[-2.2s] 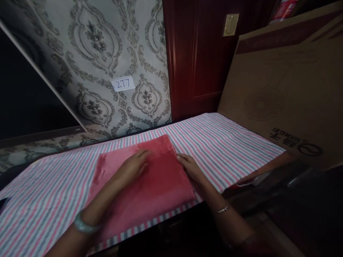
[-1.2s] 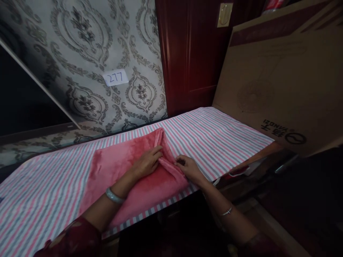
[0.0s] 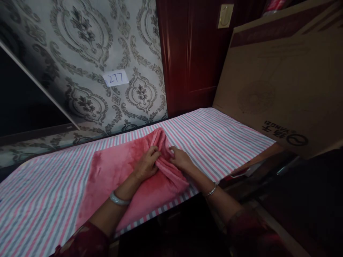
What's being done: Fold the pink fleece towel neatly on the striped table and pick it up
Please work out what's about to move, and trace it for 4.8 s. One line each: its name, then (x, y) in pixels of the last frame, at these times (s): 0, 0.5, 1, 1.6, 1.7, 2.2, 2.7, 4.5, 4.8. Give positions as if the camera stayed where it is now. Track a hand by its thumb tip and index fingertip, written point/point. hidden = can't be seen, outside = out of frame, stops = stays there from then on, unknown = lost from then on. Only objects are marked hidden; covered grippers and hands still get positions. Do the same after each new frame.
pink fleece towel: (133, 178) (133, 179) (133, 179) (133, 179) (133, 179) (135, 179) (140, 181) (123, 160) (115, 141)
left hand: (158, 162)/(163, 158) (158, 162)/(164, 158) (157, 162)/(164, 157) (159, 161)/(167, 149) (159, 160)/(165, 144) (167, 163)/(170, 151) (132, 160)/(128, 149) (73, 145)/(75, 144) (56, 165)/(56, 151)
right hand: (170, 159)/(169, 149) (171, 157)/(166, 149) (173, 160)/(168, 159) (172, 171)/(170, 175) (175, 166)/(170, 166) (176, 167)/(172, 154) (150, 163)/(150, 149) (158, 129)/(159, 124) (167, 131)/(168, 124)

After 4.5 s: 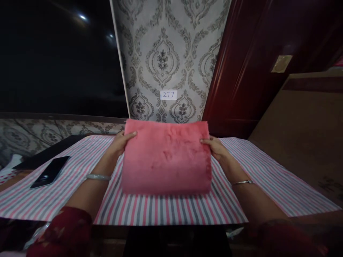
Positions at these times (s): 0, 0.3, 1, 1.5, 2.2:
pink fleece towel: (167, 157) (171, 140) (169, 169) stops
left hand: (139, 134)/(136, 133) (131, 143)/(129, 134) (135, 176)/(129, 182) (143, 166)/(140, 157) (159, 168)/(155, 155)
right hand: (198, 142)/(199, 139) (211, 146)/(211, 140) (201, 185)/(205, 186) (196, 171)/(197, 159) (176, 170)/(179, 158)

